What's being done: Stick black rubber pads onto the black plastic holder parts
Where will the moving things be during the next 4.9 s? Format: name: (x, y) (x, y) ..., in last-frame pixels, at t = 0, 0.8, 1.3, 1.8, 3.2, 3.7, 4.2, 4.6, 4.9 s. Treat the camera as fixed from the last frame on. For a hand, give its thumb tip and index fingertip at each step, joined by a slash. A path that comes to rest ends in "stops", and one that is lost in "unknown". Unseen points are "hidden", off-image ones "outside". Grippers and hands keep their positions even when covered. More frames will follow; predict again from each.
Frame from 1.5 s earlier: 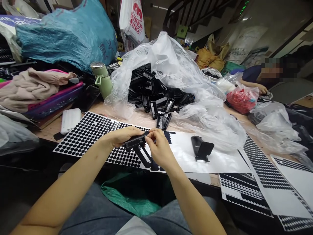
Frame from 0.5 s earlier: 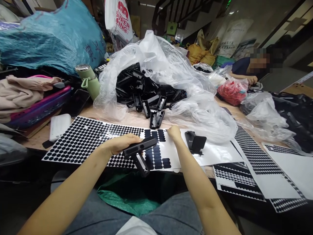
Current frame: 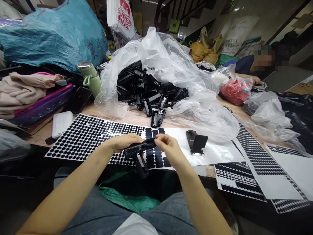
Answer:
black plastic holder part: (140, 148) (141, 153) (142, 155) hidden (148, 128) stops
black plastic holder part: (141, 165) (144, 172) (145, 174) (152, 148) (143, 144) (148, 147) stops
left hand: (145, 140)/(145, 149) (149, 145)/(148, 153) (150, 145)/(148, 153) unknown
right hand: (158, 138)/(158, 142) (145, 153)/(145, 158) (145, 154)/(146, 159) (164, 144)/(167, 144) (151, 143)/(151, 145) (164, 138)/(167, 139) (164, 139)/(164, 142) (159, 145)/(160, 148) (159, 146)/(160, 149)

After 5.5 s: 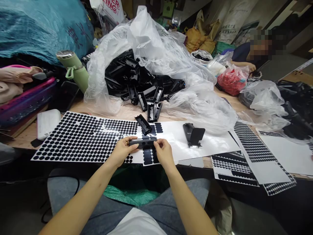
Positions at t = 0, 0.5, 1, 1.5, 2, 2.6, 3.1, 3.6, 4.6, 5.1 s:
black plastic holder part: (143, 124) (141, 121) (144, 187) hidden hidden hidden hidden hidden hidden hidden
black plastic holder part: (143, 143) (141, 178) hidden hidden hidden hidden hidden hidden hidden hidden
pair of black plastic holder parts: (154, 112) (154, 112) (155, 109) (133, 117) (138, 142) (142, 142) (144, 143) (146, 143) (145, 146) (145, 148)
left hand: (140, 144)/(138, 138) (145, 182)/(152, 170) (162, 116)/(155, 109) (128, 115)/(131, 111) (135, 138)/(141, 135) (141, 140)/(145, 137) (145, 148)/(147, 138) (145, 149)/(147, 139) (142, 152)/(146, 142) (143, 153)/(146, 143)
right hand: (156, 142)/(156, 144) (143, 129)/(142, 127) (158, 192)/(154, 190) (134, 157)/(133, 157) (148, 136)/(148, 140) (150, 140)/(150, 142) (155, 134)/(155, 134) (162, 130)/(162, 129) (162, 142)/(163, 146) (163, 144)/(162, 147)

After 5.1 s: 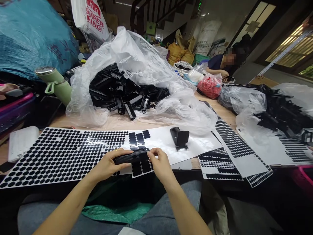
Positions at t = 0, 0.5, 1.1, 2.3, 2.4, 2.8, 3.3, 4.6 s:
pair of black plastic holder parts: (132, 157) (123, 144) (113, 151) (130, 152) stops
left hand: (130, 163)/(133, 152) (120, 150)/(120, 141) (109, 140)/(113, 146) (130, 160)/(128, 153) (130, 159)/(127, 153) (129, 161)/(128, 153) (128, 163)/(128, 153) (127, 163)/(127, 155)
right hand: (150, 151)/(149, 154) (145, 149)/(145, 150) (121, 163)/(121, 166) (149, 136)/(150, 136) (149, 137)/(151, 136) (150, 137)/(150, 137) (152, 136)/(152, 139) (141, 154)/(141, 156)

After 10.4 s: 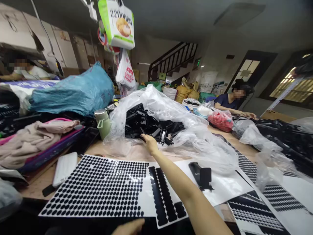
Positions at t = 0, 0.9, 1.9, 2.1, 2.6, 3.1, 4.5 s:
black plastic holder part: (144, 136) (129, 170) (148, 184) (148, 184) (152, 186) (154, 184) (159, 191)
black plastic holder part: hidden (133, 175) (150, 191) (150, 191) (157, 192) (157, 191) (164, 199)
left hand: (137, 230)/(141, 214) (131, 175)/(127, 168) (151, 187)/(150, 183) (152, 187)/(150, 183) (152, 187)/(150, 184) (151, 186)/(150, 182) (158, 194)/(156, 191)
right hand: (145, 141)/(142, 135) (147, 167)/(146, 166) (158, 185)/(158, 189) (158, 187)/(157, 191) (170, 169)/(171, 168) (171, 177)/(171, 181) (175, 192)/(176, 196)

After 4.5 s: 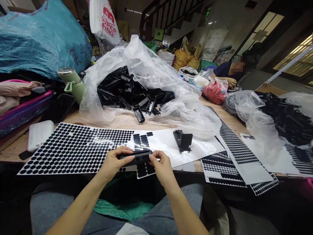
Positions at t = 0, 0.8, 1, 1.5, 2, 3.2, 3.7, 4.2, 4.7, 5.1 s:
black plastic holder part: (135, 153) (125, 147) (121, 145) (112, 142) (119, 150) (133, 150) (142, 155) (148, 159) (148, 156) (148, 166)
black plastic holder part: (137, 160) (124, 156) stops
left hand: (133, 156)/(133, 154) (126, 152)/(125, 141) (121, 146)/(119, 138) (109, 145)/(109, 137) (121, 149)/(121, 134) (134, 154)/(133, 145) (142, 159)/(142, 146) (147, 163)/(151, 154) (148, 159)/(152, 153) (150, 168)/(156, 161)
right hand: (151, 154)/(151, 157) (148, 136)/(148, 137) (133, 132)/(134, 132) (130, 130)/(130, 133) (131, 142)/(130, 146) (138, 152)/(136, 149) (150, 158)/(145, 154) (154, 160)/(151, 163) (151, 158)/(146, 153) (150, 157)/(151, 158)

